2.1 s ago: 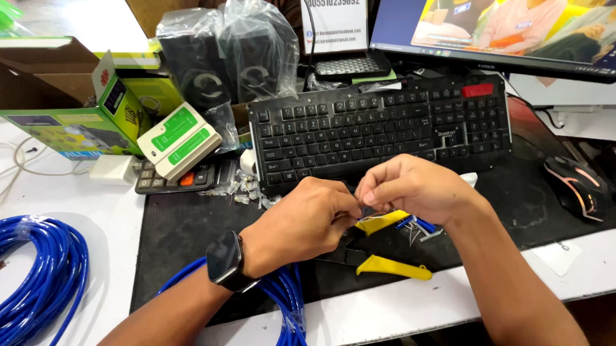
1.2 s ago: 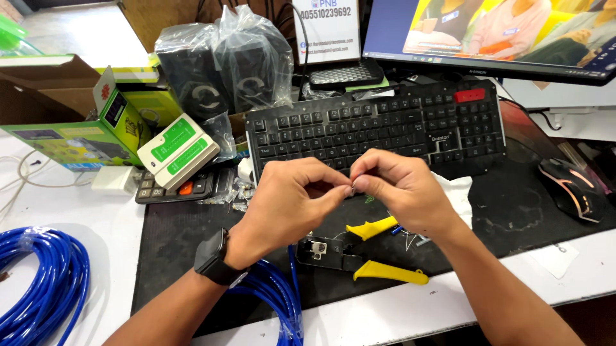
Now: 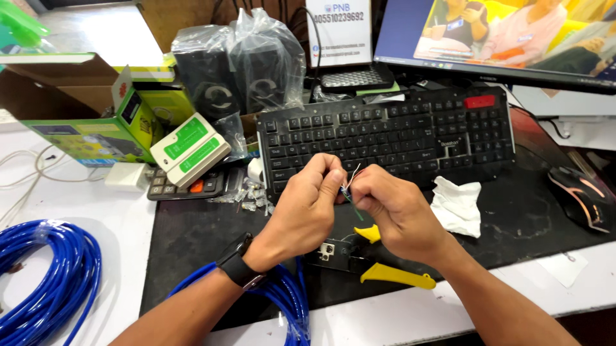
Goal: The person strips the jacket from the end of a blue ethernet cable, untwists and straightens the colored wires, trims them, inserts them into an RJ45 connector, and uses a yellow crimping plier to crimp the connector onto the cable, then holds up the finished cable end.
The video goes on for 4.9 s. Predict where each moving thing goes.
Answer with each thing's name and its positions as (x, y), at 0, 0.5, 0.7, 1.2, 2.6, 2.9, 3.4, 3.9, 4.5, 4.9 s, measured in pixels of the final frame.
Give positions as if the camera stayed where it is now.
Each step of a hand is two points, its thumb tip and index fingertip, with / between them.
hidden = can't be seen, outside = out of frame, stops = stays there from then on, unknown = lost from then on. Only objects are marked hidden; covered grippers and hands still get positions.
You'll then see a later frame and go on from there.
left hand: (341, 170)/(342, 180) (347, 176)/(352, 175) (351, 179)/(354, 182) (352, 195)/(349, 187) (348, 198)/(348, 195) (345, 186)/(347, 190) (348, 187)/(349, 193) (350, 190)/(355, 194) (351, 191)/(351, 193) (356, 202)/(345, 205)
right hand: (359, 202)/(360, 203) (373, 182)/(375, 184) (370, 183)/(372, 182) (360, 187)/(361, 188) (357, 185)/(359, 185) (359, 193)/(358, 193) (360, 200)/(360, 197) (369, 181)/(365, 190) (360, 189)/(362, 196) (363, 191)/(366, 197)

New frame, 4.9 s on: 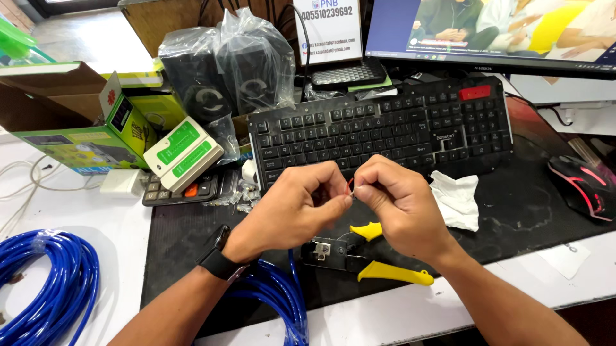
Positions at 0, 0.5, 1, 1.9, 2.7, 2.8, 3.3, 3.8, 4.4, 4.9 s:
blue ethernet cable: (275, 284) (277, 285) (279, 287) (281, 288) (284, 293) (284, 294) (282, 291) (284, 290) (287, 297) (283, 291)
left hand: (351, 200)/(341, 203) (332, 174)/(330, 179) (335, 175)/(335, 188) (346, 183)/(348, 184) (345, 178)/(346, 190) (343, 179)/(344, 187) (346, 189)/(348, 186) (340, 192)/(349, 188) (350, 211)/(339, 191) (355, 205)/(359, 190)
right hand: (359, 188)/(362, 194) (357, 190)/(348, 185) (337, 208)/(317, 193) (357, 175)/(357, 182) (354, 183)/(376, 183) (353, 183)/(370, 182) (367, 179)/(396, 176) (370, 184)/(388, 169) (363, 202)/(364, 196) (379, 180)/(397, 170)

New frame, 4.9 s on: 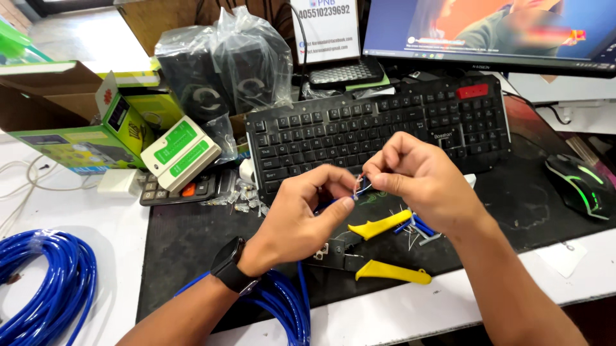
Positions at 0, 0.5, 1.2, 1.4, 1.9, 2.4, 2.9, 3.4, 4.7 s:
left hand: (353, 205)/(356, 189) (347, 191)/(347, 190) (351, 193)/(347, 198) (342, 183)/(346, 191) (336, 177)/(345, 182) (339, 190)/(342, 193) (334, 181)/(333, 188) (342, 191)/(339, 194) (329, 172)/(328, 182)
right hand: (376, 180)/(395, 169) (367, 198)/(397, 199) (369, 181)/(402, 188) (374, 178)/(386, 172) (361, 187)/(367, 183) (360, 186)/(362, 169) (348, 201)/(351, 195) (366, 183)/(359, 191) (352, 196)/(337, 164)

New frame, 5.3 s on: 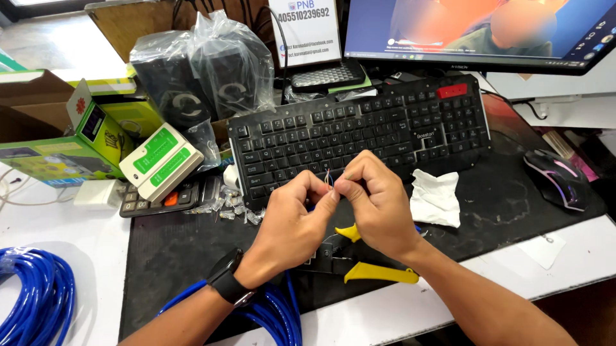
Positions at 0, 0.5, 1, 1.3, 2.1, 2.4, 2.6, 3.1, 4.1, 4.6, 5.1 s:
left hand: (336, 193)/(328, 201) (331, 188)/(323, 192) (336, 192)/(329, 191) (337, 195)/(329, 194) (338, 197)/(329, 196) (338, 197)/(330, 197) (338, 199)/(330, 199) (339, 203)/(332, 201) (337, 197)/(332, 198) (342, 207)/(338, 201) (338, 197)/(332, 196)
right hand: (340, 183)/(348, 191) (371, 147)/(354, 148) (337, 181)/(337, 186) (342, 170)/(336, 181) (339, 182)/(337, 184) (341, 182)/(335, 169) (338, 184)/(332, 166) (341, 185)/(335, 179) (339, 185)/(341, 178) (332, 190)/(332, 184) (345, 184)/(344, 181)

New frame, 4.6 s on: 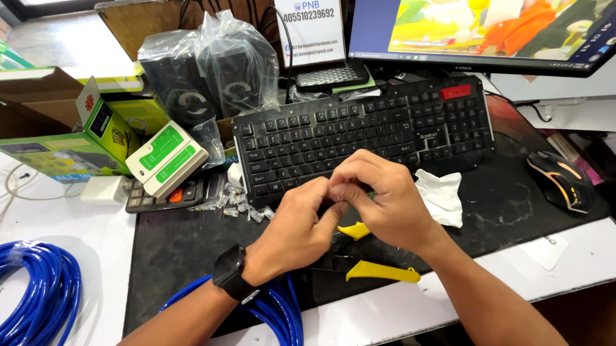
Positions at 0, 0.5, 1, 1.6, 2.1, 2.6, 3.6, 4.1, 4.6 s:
left hand: (345, 206)/(341, 200) (341, 196)/(335, 195) (338, 204)/(331, 204) (343, 203)/(336, 199) (333, 188)/(331, 191) (336, 189)/(332, 197) (334, 193)/(331, 197) (331, 197)/(324, 203) (338, 194)/(331, 199)
right hand: (335, 188)/(335, 183) (347, 183)/(347, 180) (332, 195)/(337, 190) (346, 177)/(342, 186) (331, 194)/(322, 181) (340, 177)/(345, 182) (333, 184)/(344, 185) (336, 182)/(345, 188) (337, 186)/(350, 188)

